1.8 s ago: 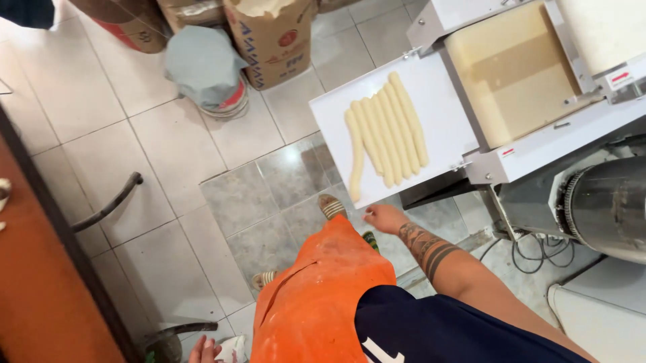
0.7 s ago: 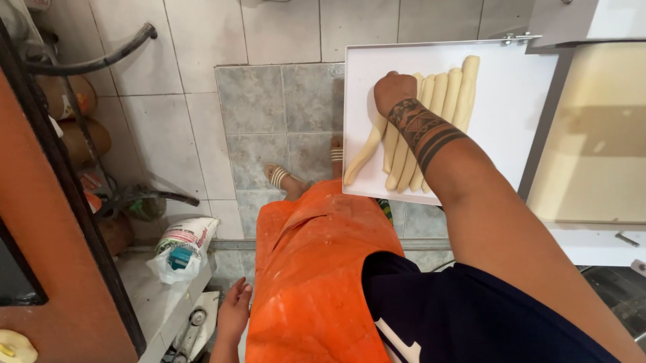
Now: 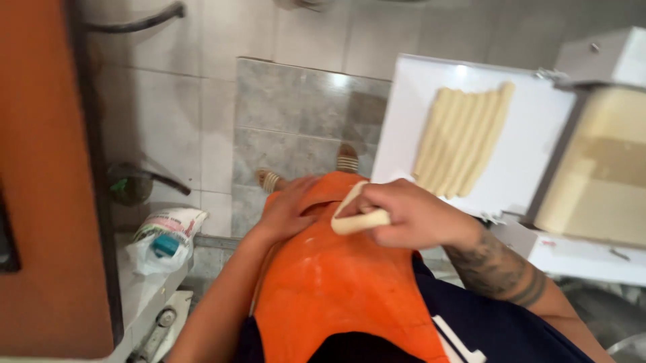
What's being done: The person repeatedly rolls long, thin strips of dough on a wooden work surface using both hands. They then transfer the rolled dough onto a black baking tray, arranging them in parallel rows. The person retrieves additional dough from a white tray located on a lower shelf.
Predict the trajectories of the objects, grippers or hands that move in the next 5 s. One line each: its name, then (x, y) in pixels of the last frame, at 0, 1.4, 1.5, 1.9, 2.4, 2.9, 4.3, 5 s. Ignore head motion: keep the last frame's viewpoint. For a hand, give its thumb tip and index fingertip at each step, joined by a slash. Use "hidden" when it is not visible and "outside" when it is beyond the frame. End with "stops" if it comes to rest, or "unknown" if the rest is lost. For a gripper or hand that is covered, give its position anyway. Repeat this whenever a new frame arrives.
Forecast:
dough strip: (343, 210) (105, 173) (112, 173) (115, 170) (92, 187) (68, 190) (67, 196) (67, 196)
metal scraper with wooden handle: hidden outside outside outside (25, 130) outside outside outside
small dough end piece: hidden hidden hidden hidden hidden (15, 115) outside (7, 206)
left hand: (320, 217)/(319, 175) (75, 251)/(67, 249) (84, 250)/(77, 250) (96, 246)/(87, 249) (80, 248)/(74, 248) (40, 227)/(27, 226) (14, 203)/(8, 202) (26, 215)/(14, 212)
right hand: (371, 230)/(378, 215) outside outside outside (5, 127)/(8, 129) outside outside outside

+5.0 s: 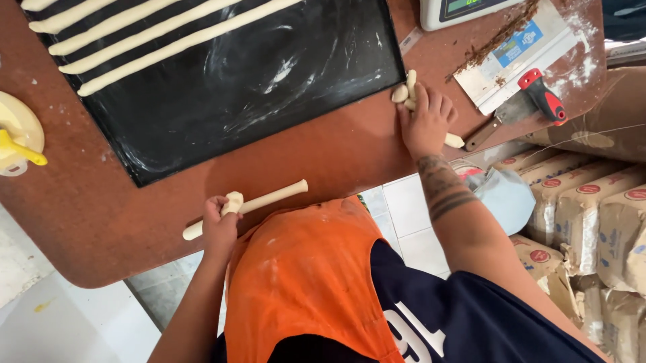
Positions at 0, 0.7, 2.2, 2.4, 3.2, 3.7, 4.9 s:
bunch of dough scraps: (408, 95) (417, 122) (118, 344) outside hidden hidden outside
left hand: (232, 218)/(225, 204) (233, 217)/(230, 202) (117, 308)/(128, 305) (107, 319)/(126, 317) (74, 356)/(51, 349) (238, 240)/(220, 214) (150, 211)/(120, 196)
right hand: (400, 105)/(419, 85) (416, 126)/(427, 125) unknown

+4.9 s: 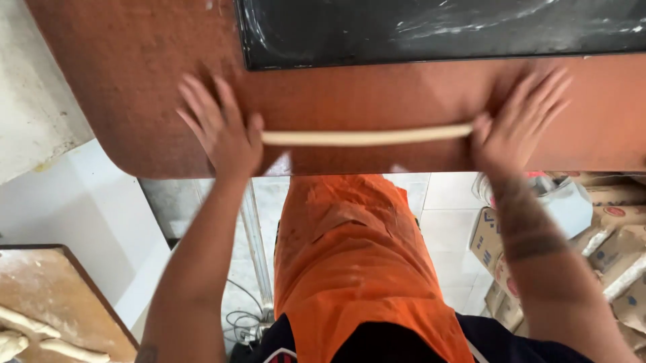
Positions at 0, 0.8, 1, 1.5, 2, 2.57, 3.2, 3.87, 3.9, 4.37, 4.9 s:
dough strip: (363, 138) (369, 139) (374, 152) (378, 154) (381, 146) (377, 141) (380, 129) (372, 143) (376, 133) (379, 162) (387, 160)
left hand: (258, 118)/(225, 84) (359, 148)/(340, 97) (335, 166)/(324, 122) (284, 176)/(260, 134) (253, 170)/(222, 131) (264, 134)/(250, 98) (322, 158)/(292, 115) (248, 158)/(223, 124) (235, 143)/(207, 106) (220, 152)/(187, 112) (234, 160)/(220, 141)
right hand: (474, 117)/(524, 80) (384, 147)/(408, 93) (401, 153)/(431, 105) (467, 160)/(491, 118) (506, 150)/(535, 110) (494, 118)/(534, 88) (414, 136)/(456, 90) (506, 138)/(553, 95) (528, 118)/(578, 80) (563, 119)/(610, 82) (516, 138)/(547, 110)

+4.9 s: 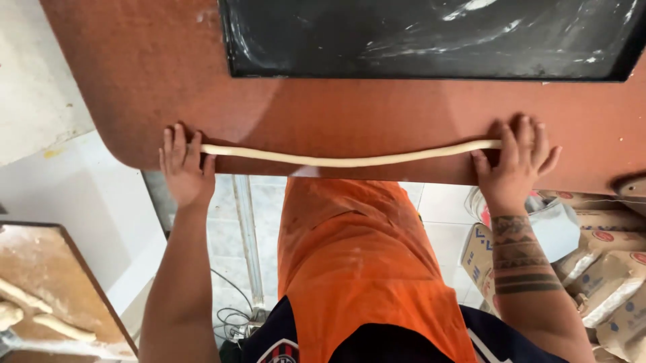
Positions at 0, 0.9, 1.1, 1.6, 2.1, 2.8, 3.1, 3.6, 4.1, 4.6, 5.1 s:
dough strip: (348, 162) (392, 9) outside outside outside outside outside outside outside outside outside
left hand: (212, 154)/(199, 136) (242, 71)/(236, 57) outside outside outside outside outside outside outside outside outside

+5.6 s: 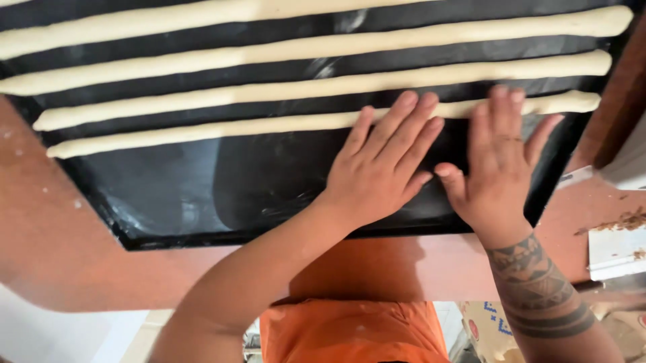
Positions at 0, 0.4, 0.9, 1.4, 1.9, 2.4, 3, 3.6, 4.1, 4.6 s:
dough strip: (328, 121) (322, 115) (338, 107) (184, 68) stops
left hand: (433, 165)/(440, 116) (437, 168)/(451, 104) (404, 163)/(401, 114) (356, 268)/(368, 237) (279, 269)/(296, 246) (295, 354)/(304, 333) outside outside outside (267, 362)/(273, 342)
right hand: (436, 170)/(481, 105) (467, 137)/(544, 80) (422, 167)/(478, 99) (365, 315)/(388, 277) (333, 354)/(330, 351) outside outside outside outside outside

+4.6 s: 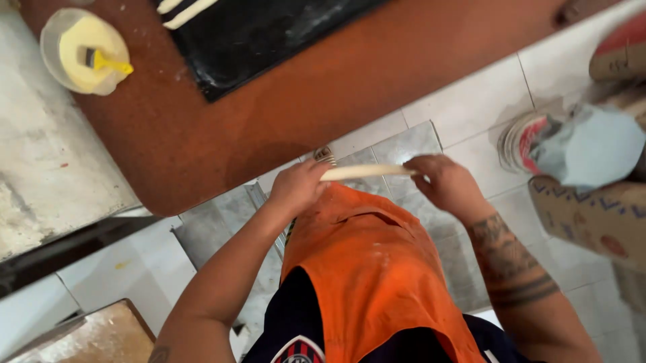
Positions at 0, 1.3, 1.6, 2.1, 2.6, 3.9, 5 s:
dough strip: (365, 171) (340, 110) (324, 72) (317, 78) (328, 110) (321, 70) (341, 106)
left hand: (328, 184)/(328, 166) (328, 137)/(312, 113) (279, 95)/(249, 72) (261, 114)/(239, 95) (352, 114)/(335, 81) (220, 110)/(180, 98) (337, 133)/(316, 111)
right hand: (415, 176)/(409, 166) (377, 108)/(380, 76) (365, 21)/outside (379, 32)/outside (330, 102)/(334, 71) outside (379, 100)/(393, 70)

